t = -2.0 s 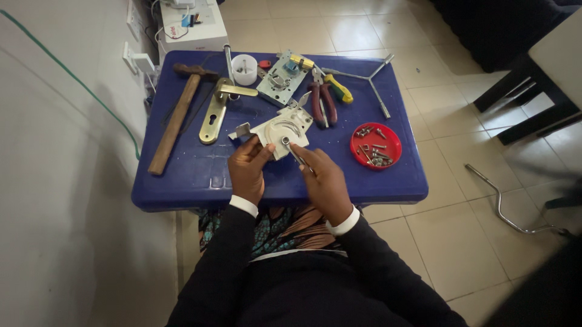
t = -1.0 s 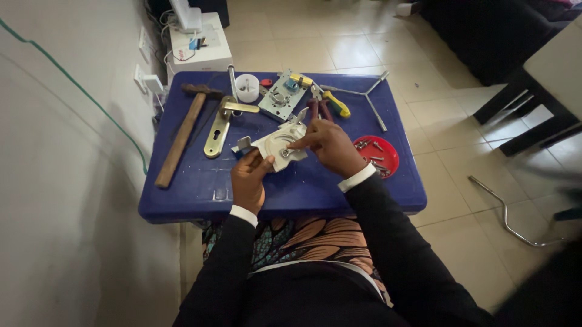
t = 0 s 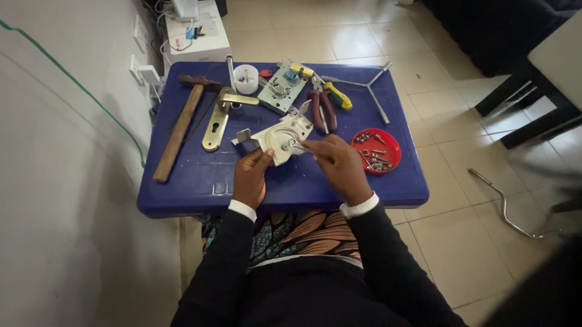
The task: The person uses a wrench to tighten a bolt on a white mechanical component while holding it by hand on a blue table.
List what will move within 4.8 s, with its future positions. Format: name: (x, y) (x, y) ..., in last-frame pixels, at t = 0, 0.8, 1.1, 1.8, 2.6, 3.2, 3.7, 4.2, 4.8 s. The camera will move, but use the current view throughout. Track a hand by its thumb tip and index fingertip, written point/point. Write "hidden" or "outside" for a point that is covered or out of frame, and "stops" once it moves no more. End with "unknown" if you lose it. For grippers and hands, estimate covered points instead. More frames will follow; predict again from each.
silver combination wrench: (308, 150) (303, 155) (303, 142) (311, 154) (304, 159) (302, 149) (306, 145) (306, 163) (324, 151)
left hand: (271, 152)/(276, 144) (270, 152)/(277, 145) (268, 152)/(276, 148) (271, 153)/(276, 147) (270, 153)/(263, 140) stops
right hand: (313, 160)/(305, 142) (307, 163)/(293, 149) (314, 138)/(295, 138) (316, 162)/(306, 146) (306, 167)/(300, 150) (310, 152)/(297, 147) (311, 151)/(302, 139) (316, 172)/(310, 157) (340, 153)/(335, 151)

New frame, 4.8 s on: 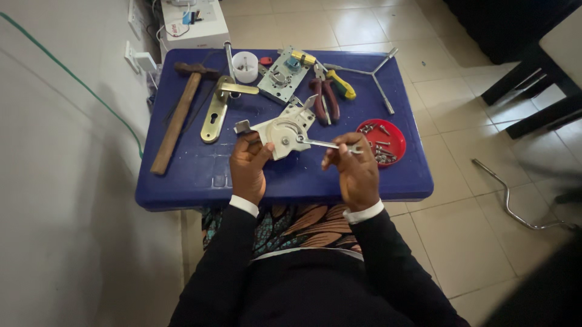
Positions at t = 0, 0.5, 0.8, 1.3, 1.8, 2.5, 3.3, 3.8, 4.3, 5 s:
silver combination wrench: (327, 144) (315, 141) (313, 142) (310, 132) (315, 146) (302, 160) (309, 155) (311, 135) (316, 143) (313, 153)
left hand: (270, 146)/(262, 133) (270, 146)/(263, 134) (270, 146)/(262, 134) (270, 148)/(264, 134) (269, 146)/(262, 134) (269, 146)/(261, 134) (278, 156)/(272, 142) stops
right hand: (343, 146)/(338, 144) (334, 137)/(330, 136) (330, 141)/(327, 139) (325, 122)/(322, 122) (331, 145)/(326, 145) (314, 167)/(312, 168) (321, 158)/(323, 160) (321, 128)/(323, 132) (331, 143)/(332, 146) (323, 155)/(326, 157)

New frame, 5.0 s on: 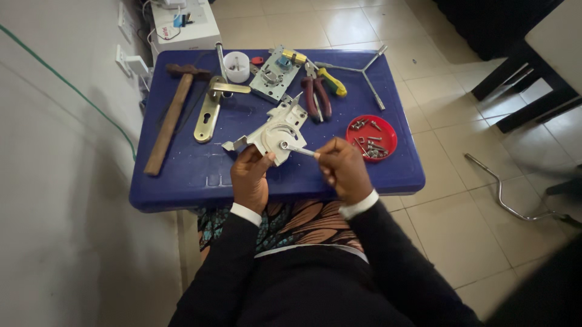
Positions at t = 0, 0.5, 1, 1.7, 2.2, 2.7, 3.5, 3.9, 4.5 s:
silver combination wrench: (308, 153) (303, 126) (309, 152) (307, 146) (324, 131) (305, 153) (300, 136) (314, 139) (304, 154)
right hand: (318, 154)/(321, 156) (310, 120)/(310, 122) (323, 152)/(314, 152) (319, 144)/(311, 149) (334, 135)/(325, 133) (312, 166)/(302, 147) (305, 129)/(293, 133) (318, 144)/(308, 134) (314, 163)/(302, 150)

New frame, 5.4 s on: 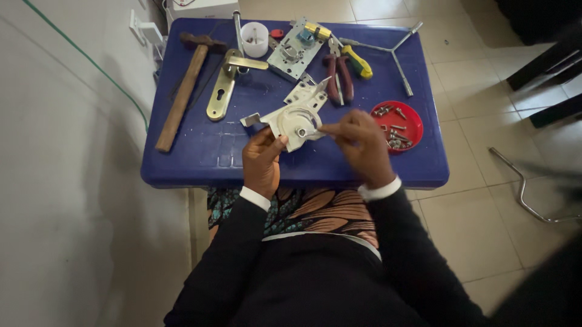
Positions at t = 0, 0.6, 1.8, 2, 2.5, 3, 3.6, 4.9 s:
silver combination wrench: (321, 130) (322, 136) (324, 131) (321, 129) (316, 119) (326, 136) (323, 133) (328, 137)
right hand: (332, 136)/(323, 126) (332, 142)/(323, 133) (328, 138)/(323, 127) (327, 134)/(323, 126) (323, 119)/(315, 112) (330, 142)/(326, 128) (328, 137)/(324, 125) (329, 143)/(328, 131)

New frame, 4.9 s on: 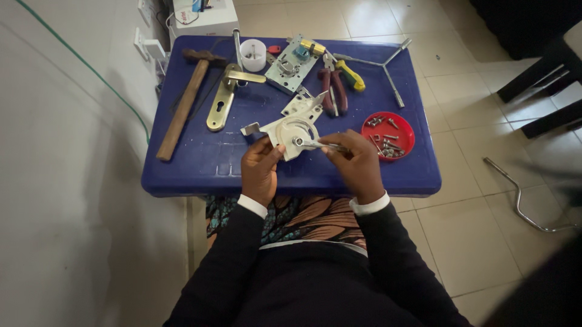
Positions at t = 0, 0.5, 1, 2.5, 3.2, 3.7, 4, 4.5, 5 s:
silver combination wrench: (322, 145) (321, 147) (320, 143) (316, 139) (321, 139) (320, 143) (322, 147) (314, 133) (325, 136)
right hand: (324, 151)/(322, 140) (322, 151)/(317, 139) (322, 149)/(317, 136) (323, 142)/(315, 132) (323, 143)/(320, 132) (324, 148)/(318, 134) (322, 152)/(320, 138) (321, 136)/(313, 126) (328, 140)/(331, 136)

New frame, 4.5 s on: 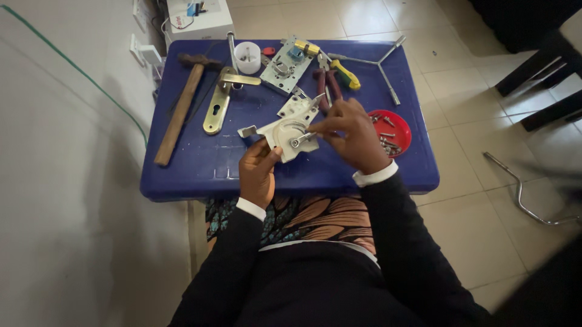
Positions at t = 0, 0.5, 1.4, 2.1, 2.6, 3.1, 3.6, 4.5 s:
silver combination wrench: (311, 134) (322, 137) hidden (332, 152) (318, 146) (308, 122) (319, 146) (320, 129)
right hand: (318, 137)/(310, 127) (326, 141)/(329, 137) (417, 244)/(399, 237) (348, 157)/(342, 153) (329, 155)/(320, 141) (315, 120)/(307, 116) (325, 152)/(321, 138) (323, 134)/(321, 127)

